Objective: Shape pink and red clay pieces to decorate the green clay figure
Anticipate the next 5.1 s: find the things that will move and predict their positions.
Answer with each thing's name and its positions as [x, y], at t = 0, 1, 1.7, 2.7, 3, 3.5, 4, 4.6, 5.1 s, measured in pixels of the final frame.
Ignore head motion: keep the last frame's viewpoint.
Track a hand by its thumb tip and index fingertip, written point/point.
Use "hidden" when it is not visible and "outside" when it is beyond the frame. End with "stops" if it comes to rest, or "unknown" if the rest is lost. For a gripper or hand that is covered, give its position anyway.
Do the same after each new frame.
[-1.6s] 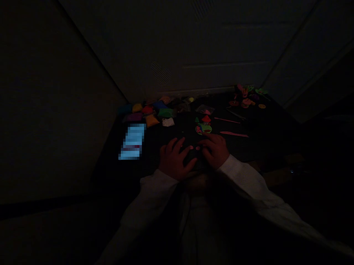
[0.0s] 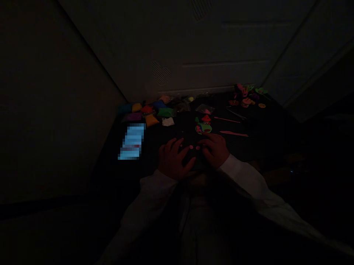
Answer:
right hand: [204, 148]/[198, 144] [205, 147]/[199, 143] [202, 156]/[196, 148] [209, 153]/[205, 142] [208, 154]/[204, 145] [209, 153]/[204, 143] [206, 153]/[202, 143] [205, 156]/[201, 147] [209, 151]/[204, 144]

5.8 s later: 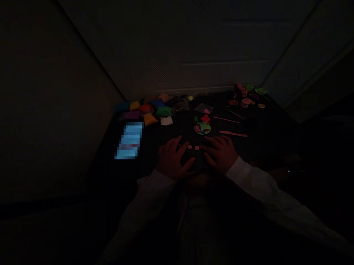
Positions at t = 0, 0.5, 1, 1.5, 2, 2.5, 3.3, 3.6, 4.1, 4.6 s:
left hand: [193, 159]/[189, 143] [187, 156]/[187, 144] stops

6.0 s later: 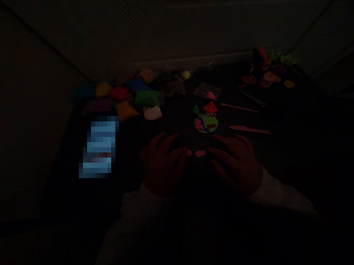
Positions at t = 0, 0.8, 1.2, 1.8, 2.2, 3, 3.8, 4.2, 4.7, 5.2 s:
left hand: [184, 154]/[187, 149] [184, 157]/[189, 153] [182, 159]/[190, 154] [184, 156]/[189, 154] [185, 157]/[190, 154] [191, 159]/[192, 156] [193, 160]/[194, 156] [188, 163]/[191, 157] [191, 169]/[196, 158] [190, 170]/[193, 157]

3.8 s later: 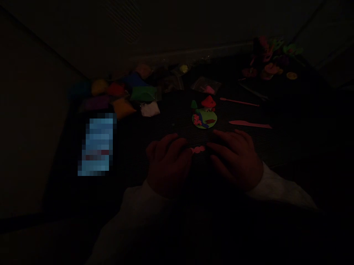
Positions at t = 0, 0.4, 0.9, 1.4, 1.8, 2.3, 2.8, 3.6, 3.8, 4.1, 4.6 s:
left hand: [191, 156]/[192, 152] [186, 160]/[189, 154] [190, 165]/[195, 154] [188, 166]/[191, 153] [188, 167]/[191, 153] [190, 167]/[194, 154] [198, 168]/[201, 149] [200, 167]/[202, 148] [200, 167]/[202, 148] [196, 166]/[197, 149] [192, 166]/[195, 152]
right hand: [215, 159]/[209, 145] [214, 159]/[208, 146] [213, 160]/[206, 147] [213, 160]/[208, 147] [214, 159]/[208, 147] [213, 159]/[207, 147] [211, 160]/[205, 146] [211, 163]/[203, 149] stops

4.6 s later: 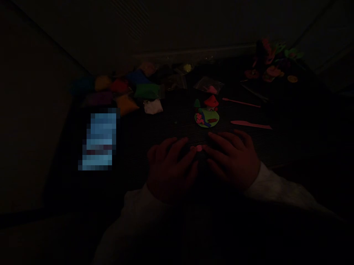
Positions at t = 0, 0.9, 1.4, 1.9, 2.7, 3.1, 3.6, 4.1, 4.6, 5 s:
left hand: [194, 164]/[197, 150] [188, 161]/[190, 150] [194, 165]/[197, 149] [197, 167]/[199, 150] [201, 167]/[203, 148] [203, 168]/[204, 148] [204, 169]/[207, 151] [200, 167]/[202, 149] [188, 163]/[190, 151] [189, 165]/[192, 152]

